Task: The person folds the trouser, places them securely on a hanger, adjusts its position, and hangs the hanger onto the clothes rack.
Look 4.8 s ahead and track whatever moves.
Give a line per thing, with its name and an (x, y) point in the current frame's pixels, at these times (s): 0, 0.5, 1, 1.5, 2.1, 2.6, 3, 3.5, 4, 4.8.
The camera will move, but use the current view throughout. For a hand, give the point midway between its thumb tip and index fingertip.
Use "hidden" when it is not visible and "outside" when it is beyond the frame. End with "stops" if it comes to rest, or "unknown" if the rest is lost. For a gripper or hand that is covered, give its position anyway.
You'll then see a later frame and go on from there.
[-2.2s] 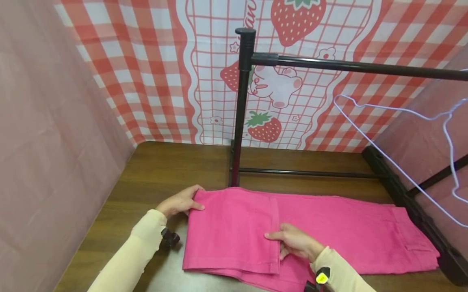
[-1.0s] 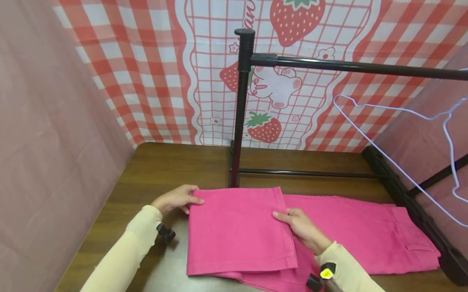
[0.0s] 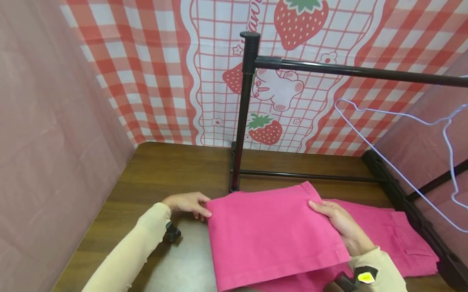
pink trousers: (296, 235) (293, 235) (283, 230) (270, 231) (275, 233) (276, 232) (277, 234) (268, 227) (267, 230) (274, 234)
left hand: (215, 215) (214, 206) (209, 187) (196, 191) (200, 196) (203, 195) (206, 208) (198, 189) (198, 192) (202, 200)
right hand: (310, 204) (312, 203) (302, 204) (284, 211) (294, 212) (304, 211) (303, 208) (294, 207) (288, 211) (298, 212)

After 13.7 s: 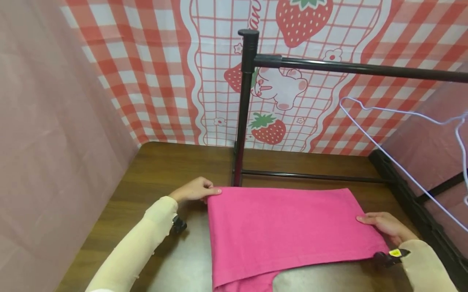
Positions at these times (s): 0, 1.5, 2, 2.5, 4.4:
pink trousers: (289, 229) (288, 230) (288, 230) (270, 225) (260, 239)
left hand: (220, 194) (230, 219) (224, 213) (201, 204) (191, 246)
right hand: (361, 218) (355, 217) (360, 216) (342, 213) (336, 242)

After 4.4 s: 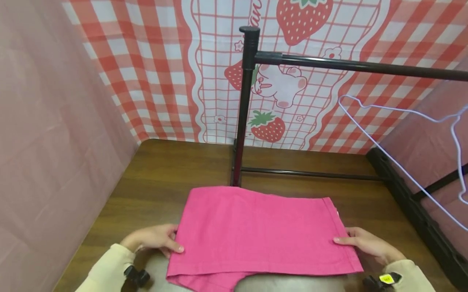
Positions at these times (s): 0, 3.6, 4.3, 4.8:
left hand: (191, 242) (185, 260) (183, 245) (200, 204)
right hand: (334, 238) (343, 252) (344, 245) (332, 214)

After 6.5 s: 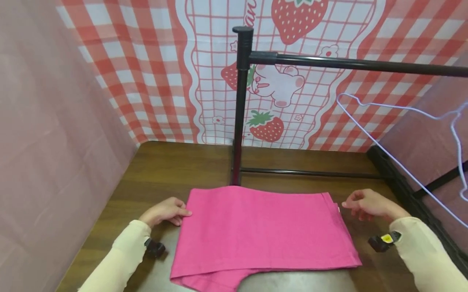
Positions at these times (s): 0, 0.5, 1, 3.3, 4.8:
light purple wire hanger: (417, 140) (417, 140) (417, 140) (420, 142) (421, 131)
right hand: (347, 205) (348, 174) (368, 152) (457, 113) (439, 109)

